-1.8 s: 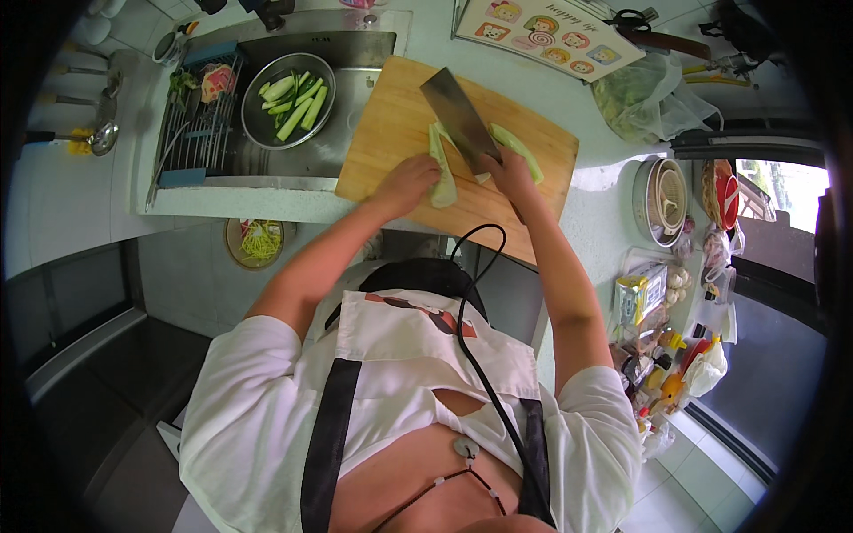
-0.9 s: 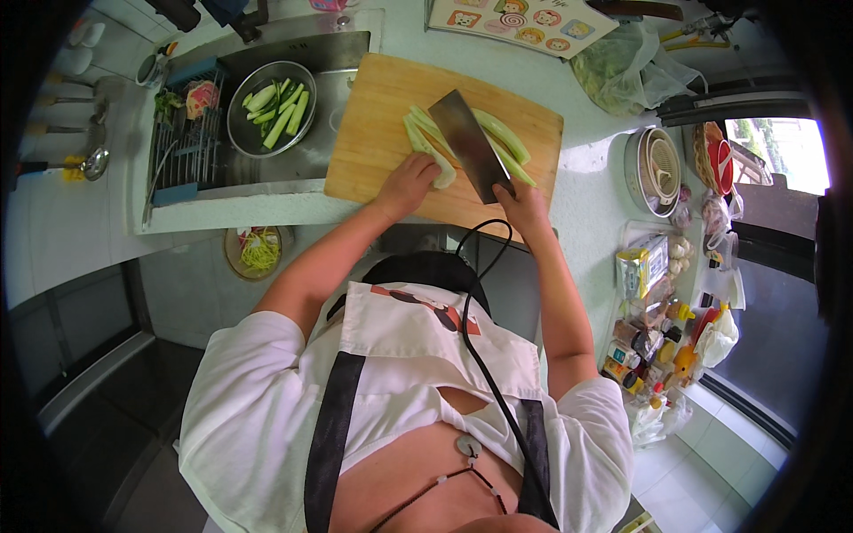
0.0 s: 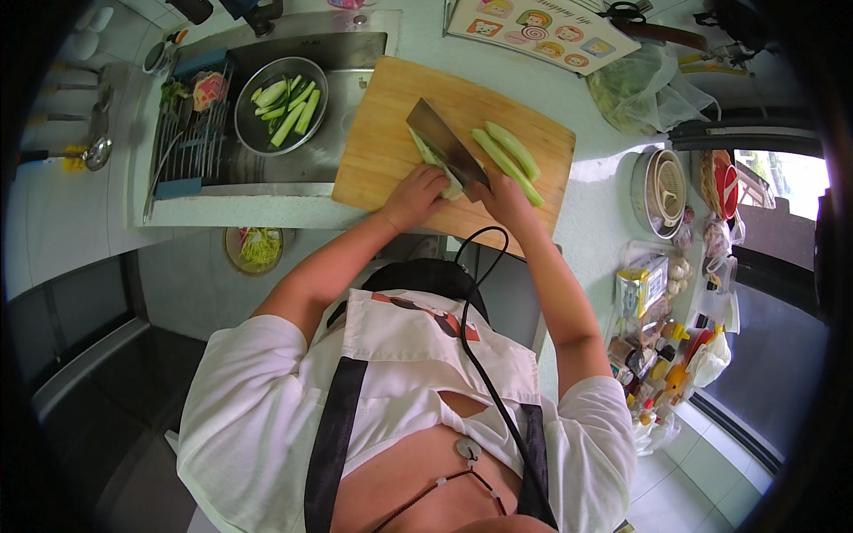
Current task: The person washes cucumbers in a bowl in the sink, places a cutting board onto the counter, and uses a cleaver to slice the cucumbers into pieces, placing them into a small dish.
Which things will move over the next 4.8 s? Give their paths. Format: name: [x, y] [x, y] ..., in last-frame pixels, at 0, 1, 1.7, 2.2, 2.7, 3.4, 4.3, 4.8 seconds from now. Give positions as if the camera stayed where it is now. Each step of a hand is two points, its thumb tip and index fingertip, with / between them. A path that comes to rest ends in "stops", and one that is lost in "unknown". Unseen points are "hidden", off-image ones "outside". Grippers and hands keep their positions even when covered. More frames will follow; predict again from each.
cleaver with wooden handle: [450, 148] [468, 162] [462, 162] [454, 154] [442, 141] [460, 118] [455, 165] [444, 154]
left hand: [445, 202]/[448, 183] [427, 203]/[428, 188] [438, 194]/[436, 177] [438, 195]/[436, 181] [441, 197]/[435, 182] [414, 201]/[413, 182] [426, 200]/[427, 179] [422, 200]/[420, 180]
right hand: [475, 184]/[481, 177] [490, 200]/[496, 180] [485, 196]/[488, 182] [475, 188]/[482, 181] [461, 180]/[466, 176] [470, 156]/[476, 151] [479, 202]/[483, 187] [464, 186]/[471, 178]

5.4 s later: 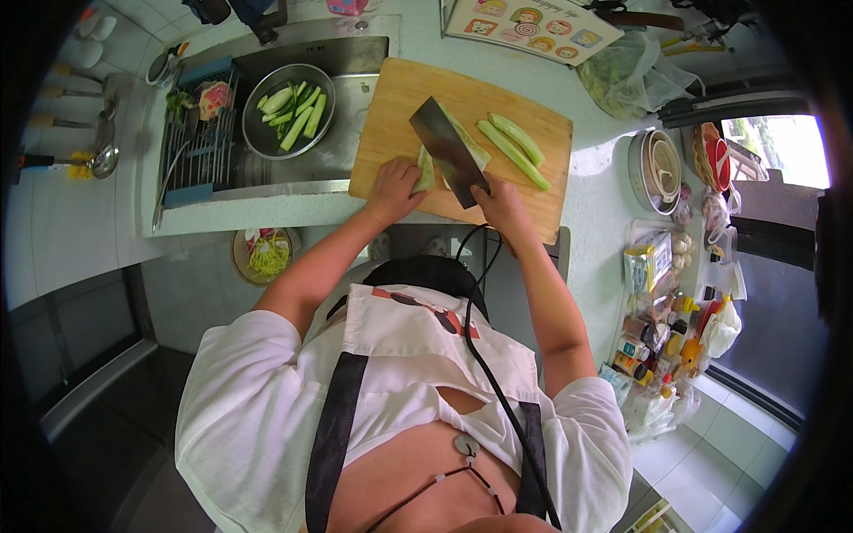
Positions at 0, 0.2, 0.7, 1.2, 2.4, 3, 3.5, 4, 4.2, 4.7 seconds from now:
cleaver with wooden handle: [452, 156] [463, 153] [434, 143] [301, 167] [535, 192] [518, 175] [495, 160] [477, 173] [479, 172] [476, 150]
pale cut cucumber strips: [465, 143] [465, 143] [465, 143] [465, 143] [465, 158] [452, 166] stops
pale cucumber core strip: [425, 169] [425, 165] [387, 161] [256, 246] hidden hidden hidden hidden hidden hidden
left hand: [425, 193]/[419, 175] [427, 190]/[422, 178] [387, 175]/[377, 171] [261, 249]/[255, 254] [445, 163]/[471, 135] [461, 183]/[467, 157] [459, 175]/[465, 166] [456, 176]/[458, 170] [456, 177]/[459, 171] [446, 178]/[450, 171]
right hand: [474, 188]/[480, 179] [482, 187]/[488, 180] [459, 173]/[464, 169] [341, 186]/[352, 179] [540, 235]/[544, 234] [534, 216]/[535, 215] [521, 198]/[524, 197] [502, 216]/[506, 211] [502, 216]/[505, 211] [490, 193]/[496, 191]

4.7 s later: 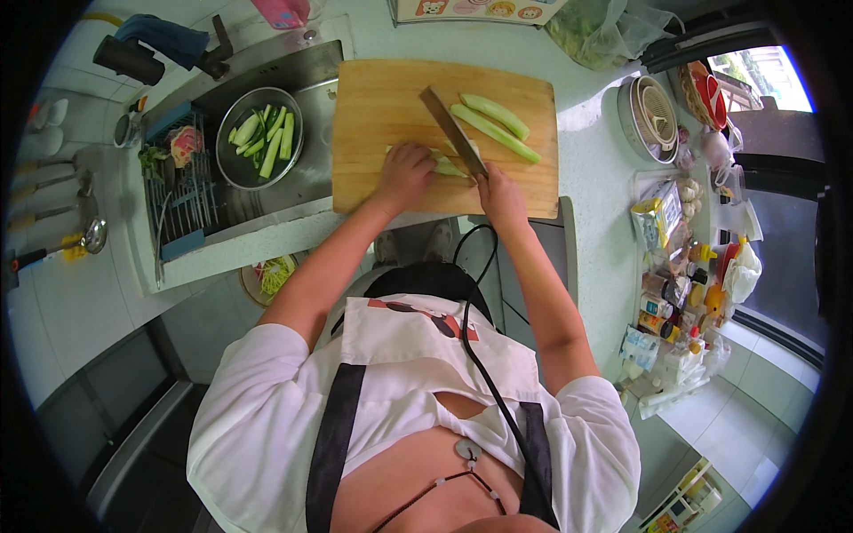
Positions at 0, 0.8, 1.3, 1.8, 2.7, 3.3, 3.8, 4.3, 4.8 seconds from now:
cleaver with wooden handle: [456, 136] [440, 133] [411, 147] [407, 146] [430, 128] [512, 146] [457, 142] [447, 141] [458, 145]
left hand: [431, 171]/[434, 163] [411, 164]/[413, 155] [410, 167]/[411, 159] [390, 164]/[394, 157] [402, 168]/[402, 161] [410, 148]/[410, 144] [400, 172]/[399, 167] [385, 185]/[385, 177] [405, 209]/[409, 205]
right hand: [479, 178]/[486, 174] [464, 172]/[473, 168] [447, 185]/[454, 183] [443, 178]/[452, 176] [452, 158]/[457, 149] [526, 180]/[528, 169] [490, 182]/[484, 164] [497, 172]/[499, 154] [523, 281]/[525, 273]

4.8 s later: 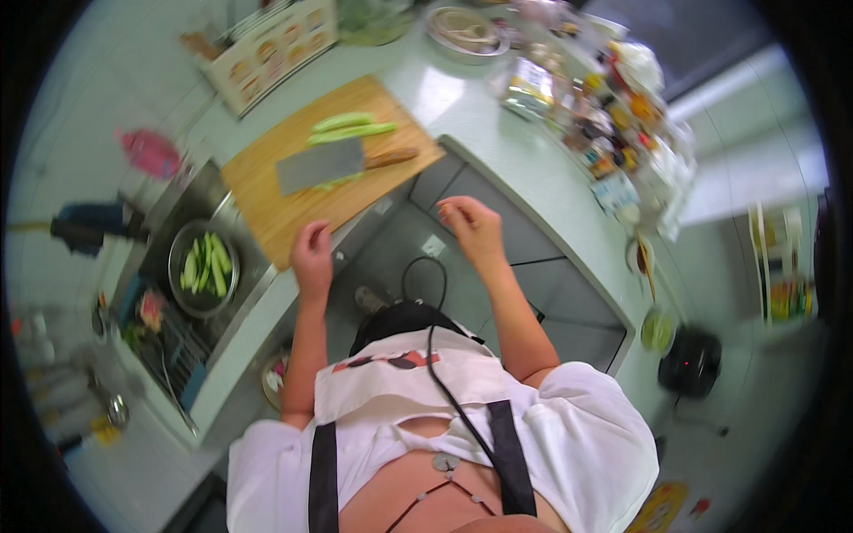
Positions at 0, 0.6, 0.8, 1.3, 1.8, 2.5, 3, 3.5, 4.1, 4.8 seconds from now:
red-rimmed dish with cake picture: hidden hidden hidden hidden hidden hidden hidden [428, 532] [428, 532] [422, 513]
grey dish-rack drawer: hidden hidden hidden [433, 485] [433, 485] [433, 505] [427, 495] [406, 496] [402, 504] [402, 504]
left hand: [323, 230]/[325, 226] [422, 353]/[426, 347] [481, 385]/[484, 381] [477, 467]/[480, 464] [461, 504]/[462, 499] [440, 500]/[437, 496] [440, 490]/[442, 486] [425, 487]/[427, 483] [427, 498]/[429, 494] [419, 512]/[420, 508]
right hand: [446, 210]/[444, 205] [520, 376]/[512, 372] [540, 422]/[534, 417] [482, 505]/[480, 498] [436, 516]/[438, 514] [433, 520]/[442, 519] [410, 514]/[414, 511] [390, 513]/[386, 507] [404, 525]/[404, 523] [411, 511]/[406, 513]

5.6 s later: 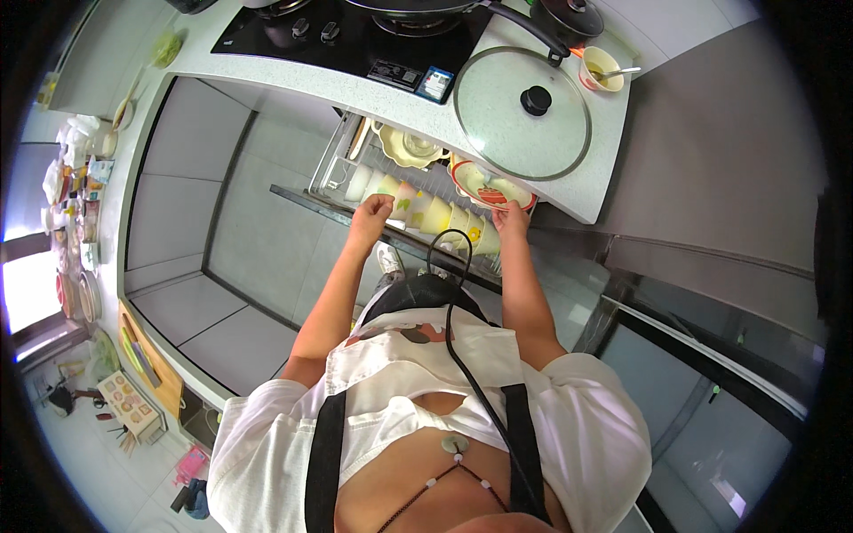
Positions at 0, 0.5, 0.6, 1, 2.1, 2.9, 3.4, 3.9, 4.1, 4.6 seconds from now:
red-rimmed dish with cake picture: [492, 187] [459, 202] [448, 200] [386, 178] [273, 108] [135, 244] [125, 279] [118, 293] stops
left hand: [390, 203]/[392, 201] [384, 203]/[388, 200] [379, 203]/[383, 200] [339, 187]/[348, 185] [254, 160]/[259, 154] [147, 280]/[149, 276] [142, 322]/[144, 320] [140, 334]/[142, 334] [145, 336]/[147, 336] [150, 342]/[152, 341]
right hand: [507, 199]/[506, 199] [489, 215]/[483, 218] [481, 213]/[477, 215] [440, 185]/[438, 182] [328, 90]/[326, 91] [147, 210]/[151, 209] [123, 254]/[127, 254] [117, 274]/[119, 275] [120, 276]/[121, 276] [122, 269]/[125, 264]

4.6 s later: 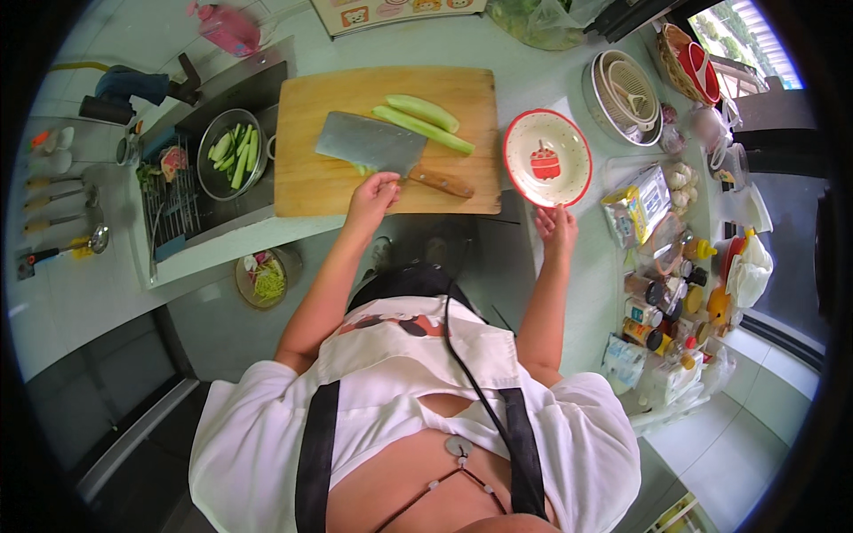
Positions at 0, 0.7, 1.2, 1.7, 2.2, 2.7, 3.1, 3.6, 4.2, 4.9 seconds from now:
cleaver with wooden handle: [376, 147] [371, 145] [433, 169] [427, 187] [386, 174] [536, 176] [601, 172] [619, 184] [561, 168] [457, 155]
pale cut cucumber strips: [367, 168] [367, 168] [367, 168] [391, 154] [388, 141] [543, 141] [562, 154] [541, 156] stops
long peeled cucumber piece: [424, 129] [424, 129] [424, 129] [424, 129] [424, 129] [424, 129] [424, 129] [424, 129] [424, 129] [398, 149]
left hand: [394, 184]/[400, 177] [335, 182]/[339, 174] [362, 165]/[347, 139] [399, 154]/[378, 127] [414, 144]/[387, 120] [552, 150]/[536, 115] [564, 146]/[559, 130] [486, 136]/[484, 130] [428, 154]/[428, 141] [396, 156]/[404, 140]
right hand: [560, 203]/[559, 206] [440, 178]/[438, 162] [464, 227]/[458, 234] [456, 237]/[452, 245] [418, 210]/[422, 222] [530, 215]/[529, 229] [582, 216]/[579, 226] [595, 233]/[589, 242] [557, 230]/[557, 236] [501, 203]/[504, 191]

